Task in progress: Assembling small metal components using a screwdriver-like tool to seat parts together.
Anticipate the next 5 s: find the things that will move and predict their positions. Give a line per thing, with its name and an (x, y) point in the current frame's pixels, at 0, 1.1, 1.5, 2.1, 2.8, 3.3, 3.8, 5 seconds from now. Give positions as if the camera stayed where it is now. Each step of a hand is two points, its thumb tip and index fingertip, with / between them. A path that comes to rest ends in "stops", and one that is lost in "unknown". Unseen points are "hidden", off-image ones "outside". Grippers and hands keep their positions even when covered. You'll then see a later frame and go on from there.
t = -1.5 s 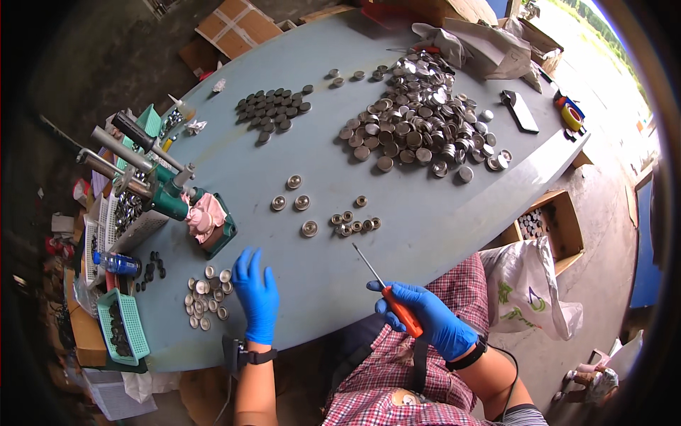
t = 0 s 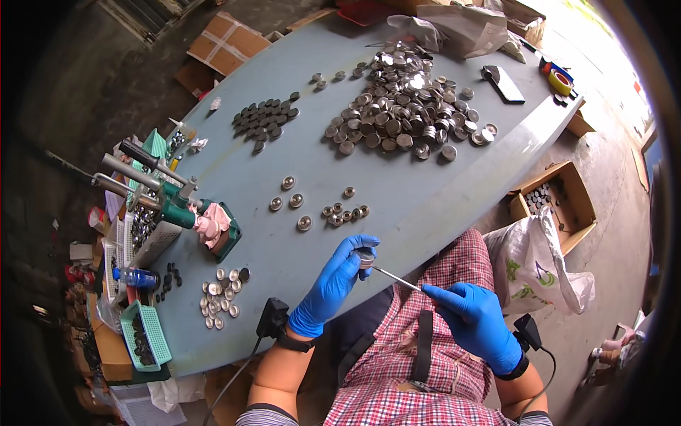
orange-handled screwdriver: (428, 292) (393, 291) (399, 292) (386, 295) (384, 295) (380, 288) (391, 278) (414, 261)
round metal cap with centre stud: (364, 259) (349, 251) (338, 265) (337, 261) (336, 262) (341, 259) (337, 264) (387, 268)
thin metal cap shell: hidden (347, 240) (338, 242) (325, 244) (324, 244) (281, 252) hidden hidden
left hand: (358, 257)/(375, 244) (336, 243)/(353, 232) (324, 241)/(349, 237) (317, 244)/(333, 247) (315, 247)/(334, 247) (277, 253)/(271, 252) (338, 268)/(332, 258) (387, 274)/(385, 264)
right hand: (442, 310)/(426, 288) (397, 299)/(390, 281) (410, 306)/(397, 286) (400, 314)/(383, 291) (396, 311)/(383, 290) (390, 298)/(379, 283) (391, 286)/(392, 272) (399, 267)/(401, 257)

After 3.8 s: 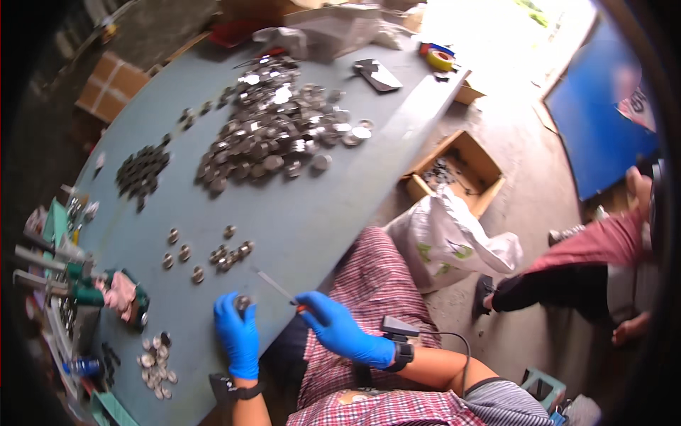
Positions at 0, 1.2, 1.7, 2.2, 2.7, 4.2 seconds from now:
orange-handled screwdriver: (298, 306) (316, 281) (331, 262) (332, 262) (323, 266) (301, 312)
round metal cap with centre stud: (243, 305) (291, 296) (200, 254) (181, 252) stops
round silver metal cap: (217, 185) (217, 185) (217, 185) (217, 185) (247, 243) (241, 289)
left hand: (247, 307)/(237, 299) (294, 301)/(289, 291) (204, 259)/(198, 247) (225, 201)/(214, 189) (240, 249)/(249, 231) (244, 289)/(246, 271)
right hand: (300, 313)/(297, 299) (303, 292)/(302, 280) (318, 272)/(313, 262) (320, 270)/(313, 261) (343, 284)/(319, 254) (325, 335)/(297, 307)

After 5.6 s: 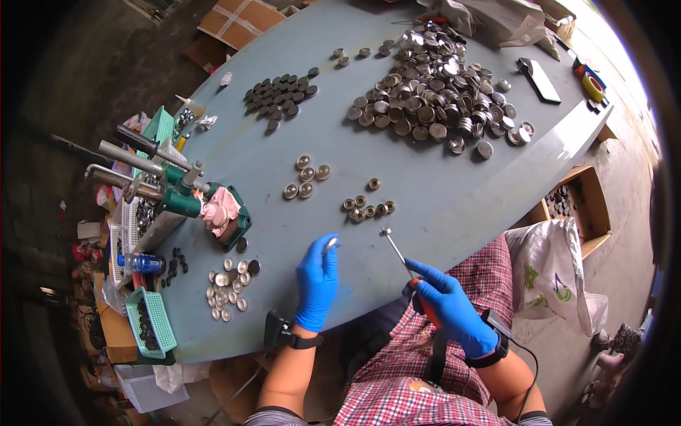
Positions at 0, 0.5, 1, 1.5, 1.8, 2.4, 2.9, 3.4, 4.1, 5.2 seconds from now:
orange-handled screwdriver: (413, 280) (417, 269) (463, 262) (465, 276) (458, 295) (448, 299) (449, 301) (458, 297) (419, 299) (401, 295)
small metal ring insert: (385, 232) (381, 210) hidden hidden hidden hidden hidden hidden hidden hidden
round metal cap with centre stud: hidden hidden (384, 124) (396, 229) (392, 256) (389, 258) (404, 264) (395, 256) (383, 245) (371, 247)
left hand: (332, 247)/(333, 238) (265, 255)/(260, 227) (384, 129)/(376, 120) (393, 231)/(401, 210) (398, 263)/(404, 236) (398, 261)/(400, 242) (406, 266)/(412, 248) unknown
right hand: (416, 284)/(406, 265) (431, 264)/(405, 259) (474, 262)/(453, 249) (469, 300)/(467, 267) (473, 316)/(460, 287) (466, 322)/(450, 295) (465, 330)/(450, 294) (473, 320)/(460, 289) (422, 322)/(421, 289) (403, 307)/(397, 287)

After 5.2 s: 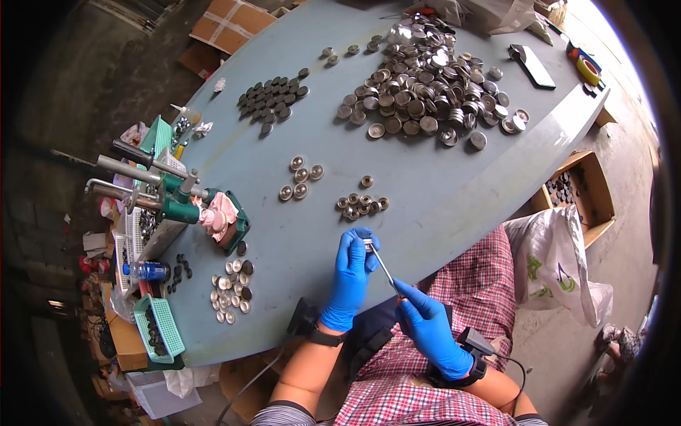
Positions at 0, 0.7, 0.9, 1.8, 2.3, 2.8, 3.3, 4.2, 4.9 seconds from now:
orange-handled screwdriver: (398, 292) (380, 279) (392, 276) (464, 257) (461, 252) (479, 255) (483, 256) (452, 280) (487, 253)
round metal cap with centre stud: (365, 245) (330, 228) (312, 213) stops
round silver metal cap: (376, 131) (376, 131) (376, 131) (379, 135) (389, 134) stops
round metal cap with centre stud: hidden hidden hidden hidden hidden hidden (428, 187) (372, 225) (325, 179)
left hand: (358, 238)/(369, 236) (317, 225)/(324, 235) (300, 212)/(293, 217) (376, 145)/(371, 132) (266, 283)/(258, 271) (445, 150)/(452, 131) (432, 197)/(427, 180) (377, 232)/(371, 211) (450, 194)/(457, 174)
right hand: (401, 304)/(394, 284) (382, 290)/(374, 272) (392, 284)/(383, 266) (467, 262)/(458, 246) (464, 255)/(455, 240) (483, 260)/(474, 246) (485, 260)/(477, 245) (455, 296)/(451, 272) (487, 264)/(485, 245)

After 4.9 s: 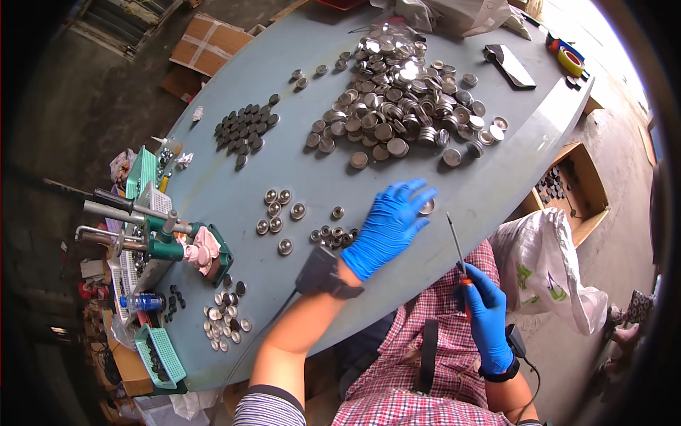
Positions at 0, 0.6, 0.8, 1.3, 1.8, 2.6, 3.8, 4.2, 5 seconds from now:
orange-handled screwdriver: (465, 275) (513, 169) (495, 134) (525, 133) (519, 116) (439, 251) (407, 320) (404, 327) (401, 324)
thin metal cap shell: (426, 207) (292, 292) (260, 310) stops
round metal cap with ring insert: hidden hidden hidden (503, 148) (503, 148) (503, 148) (356, 297) (354, 298) (358, 303)
round silver metal cap: hidden hidden hidden (493, 125) (474, 166) (420, 257) hidden hidden hidden
left hand: (423, 216)/(429, 196) (272, 312)/(263, 298) (310, 299)/(303, 278) (487, 218)/(487, 186) (481, 168)/(481, 149) (400, 254)/(418, 242) (321, 293)/(354, 272) (333, 294)/(352, 272) (338, 298)/(363, 288)
right hand: (465, 286)/(463, 266) (506, 176)/(510, 168) (498, 143)/(495, 127) (513, 138)/(514, 133) (508, 124)/(515, 122) (424, 260)/(432, 238) (407, 332)/(401, 312) (413, 340)/(400, 317) (397, 336)/(393, 318)

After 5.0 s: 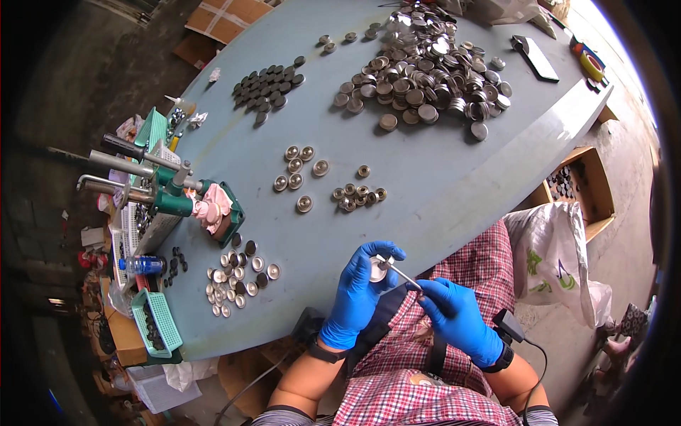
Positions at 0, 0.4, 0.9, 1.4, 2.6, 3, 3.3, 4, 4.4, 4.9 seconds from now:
orange-handled screwdriver: (424, 292) (425, 310) (456, 282) (456, 282) (479, 276) (456, 243) (392, 199) (428, 259) (455, 264) (476, 253)
round metal cap with ring insert: (377, 269) (371, 267) (402, 265) (402, 264) (390, 274) (366, 256) (369, 242) (381, 253) (381, 253) (415, 221)
left hand: (365, 256)/(390, 249) (378, 262)/(373, 255) (413, 267)/(413, 263) (411, 269)/(409, 266) (392, 270)/(399, 263) (375, 247)/(371, 244) (369, 230)/(364, 218) (385, 238)/(381, 237) (383, 248)/(380, 249) (392, 223)/(386, 219)
right hand: (419, 304)/(416, 285) (418, 322)/(413, 317) (442, 281)/(429, 250) (451, 289)/(430, 252) (454, 293)/(444, 286) (436, 248)/(421, 234) (392, 201)/(389, 192) (422, 258)/(397, 234) (431, 269)/(401, 250) (455, 258)/(439, 253)

